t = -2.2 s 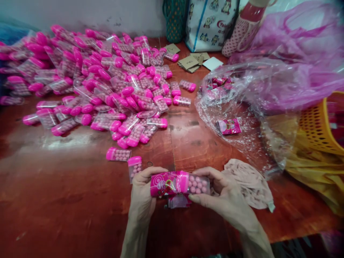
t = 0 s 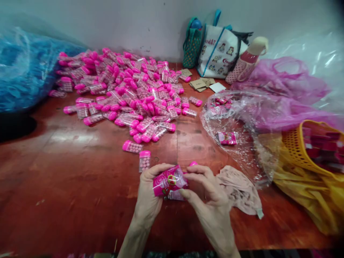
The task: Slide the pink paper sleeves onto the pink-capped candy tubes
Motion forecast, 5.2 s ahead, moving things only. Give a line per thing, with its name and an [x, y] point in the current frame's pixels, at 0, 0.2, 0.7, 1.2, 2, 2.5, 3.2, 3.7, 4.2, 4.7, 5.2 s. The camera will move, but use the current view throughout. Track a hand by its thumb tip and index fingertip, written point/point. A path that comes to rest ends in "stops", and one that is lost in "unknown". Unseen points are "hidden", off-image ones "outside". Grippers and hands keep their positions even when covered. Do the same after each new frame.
pink-capped candy tube: [194, 165] [194, 165] [194, 165] [194, 165] [189, 174] [192, 182] [196, 180] [196, 179] [193, 181] [195, 179] [191, 179]
pink printed sleeve: [169, 181] [170, 186] [166, 184] [173, 187] [163, 182] [167, 186] [172, 185] stops
left hand: [174, 176]/[171, 168] [177, 182]/[176, 173] [173, 176]/[172, 171] [180, 185]/[180, 183] [171, 180]/[169, 173] [174, 182]/[172, 174] [179, 182]/[179, 173] [177, 180]/[177, 170] [177, 180]/[179, 172] [176, 179]/[177, 170] [177, 185]/[179, 173]
right hand: [184, 189]/[184, 180] [178, 193]/[180, 196] [197, 182]/[193, 182] [193, 173]/[189, 175] [187, 184]/[190, 171] [190, 188]/[187, 174] [193, 183]/[191, 177] [194, 180]/[192, 175] [191, 181]/[189, 178] [193, 179]/[191, 176] [189, 180]/[187, 176]

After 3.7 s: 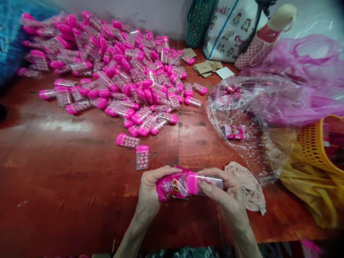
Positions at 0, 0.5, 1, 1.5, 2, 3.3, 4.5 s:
pink-capped candy tube: [205, 183] [201, 184] [203, 183] [197, 182] [197, 181] [200, 185] [195, 185]
pink printed sleeve: [173, 186] [175, 187] [173, 185] [174, 187] [168, 181] [176, 186] [186, 163]
left hand: [181, 182]/[181, 171] [181, 182]/[183, 173] [180, 180]/[181, 171] [181, 187]/[183, 173] [175, 177]/[179, 168] [183, 182]/[187, 175] [189, 169]/[198, 171]
right hand: [201, 183]/[199, 176] [197, 183]/[195, 179] [200, 182]/[197, 177] [195, 182]/[192, 177] [193, 183]/[193, 173] [196, 185]/[193, 178] [185, 186]/[182, 188]

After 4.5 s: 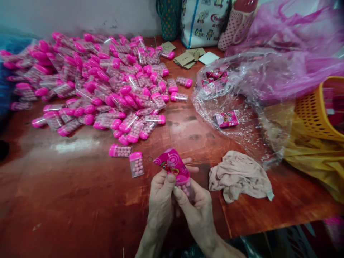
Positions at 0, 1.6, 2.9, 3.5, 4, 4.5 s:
pink-capped candy tube: [184, 186] [174, 181] [167, 193] hidden hidden hidden
pink printed sleeve: [172, 166] hidden [170, 198] hidden hidden hidden
right hand: [175, 189]/[174, 190] [171, 192]/[170, 194] [165, 216]/[168, 225] [228, 171]/[232, 162] [225, 157]/[223, 160] [219, 162]/[220, 160]

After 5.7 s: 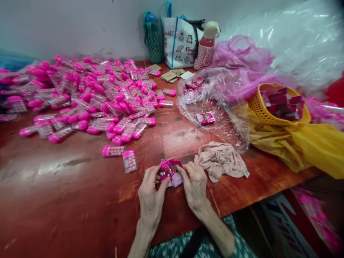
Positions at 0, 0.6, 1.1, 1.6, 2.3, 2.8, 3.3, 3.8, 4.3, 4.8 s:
pink-capped candy tube: [130, 161] [130, 161] [130, 161] [130, 161] [128, 162] [135, 182] [139, 186] [139, 183] stops
pink printed sleeve: [171, 171] [179, 173] [173, 178] [169, 174] [104, 189] [108, 186] [117, 180] [121, 173] [117, 173] [121, 172]
left hand: [166, 177]/[163, 166] [163, 175]/[159, 165] [168, 172]/[168, 177] [165, 177]/[160, 175] [94, 185]/[95, 182] [97, 185]/[98, 180] [113, 180]/[107, 171] [125, 174]/[128, 166] [118, 179]/[129, 165] [126, 178]/[137, 168]
right hand: [180, 167]/[179, 174] [185, 167]/[183, 168] [171, 182]/[173, 176] [175, 176]/[171, 182] [125, 168]/[131, 167] [129, 191]/[133, 183] [136, 193]/[135, 187] [138, 188]/[134, 178] [139, 186]/[133, 178] [144, 187]/[138, 175]

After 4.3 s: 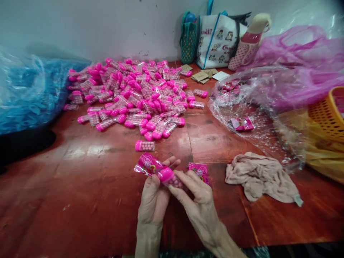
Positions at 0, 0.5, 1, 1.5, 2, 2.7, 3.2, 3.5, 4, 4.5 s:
pink-capped candy tube: [171, 180] [173, 180] [177, 179] [174, 185] [175, 198] [173, 189] [181, 185] [184, 187] [188, 184] [190, 180]
pink printed sleeve: [150, 167] [155, 166] [161, 164] [158, 166] [160, 175] [167, 168] [184, 164] [186, 165] [193, 165] [200, 162]
left hand: [155, 174]/[164, 162] [163, 174]/[172, 166] [171, 172]/[182, 166] [163, 169]/[177, 169] [168, 179]/[181, 190] [173, 182]/[179, 183] [185, 185]/[186, 183] [186, 183]/[187, 186] [190, 183]/[191, 185] [192, 187]/[188, 176]
right hand: [174, 185]/[169, 175] [179, 188]/[172, 174] [179, 184]/[173, 178] [171, 190]/[168, 194] [169, 208]/[162, 198] [184, 187]/[184, 177] [185, 178]/[182, 184] [192, 172]/[184, 182] [197, 172]/[190, 187] [189, 172]/[188, 178]

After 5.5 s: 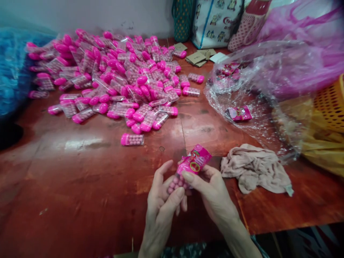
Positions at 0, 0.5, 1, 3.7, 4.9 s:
pink-capped candy tube: [179, 181] [179, 187] [178, 182] hidden [188, 186]
pink printed sleeve: [195, 162] [194, 168] [190, 161] [171, 166] [152, 170]
left hand: [184, 185]/[173, 164] [186, 190]/[172, 164] [185, 184]/[171, 163] [176, 158]/[178, 162] [151, 160]/[154, 163]
right hand: [184, 172]/[183, 173] [182, 172]/[183, 182] [182, 170]/[180, 180] unknown

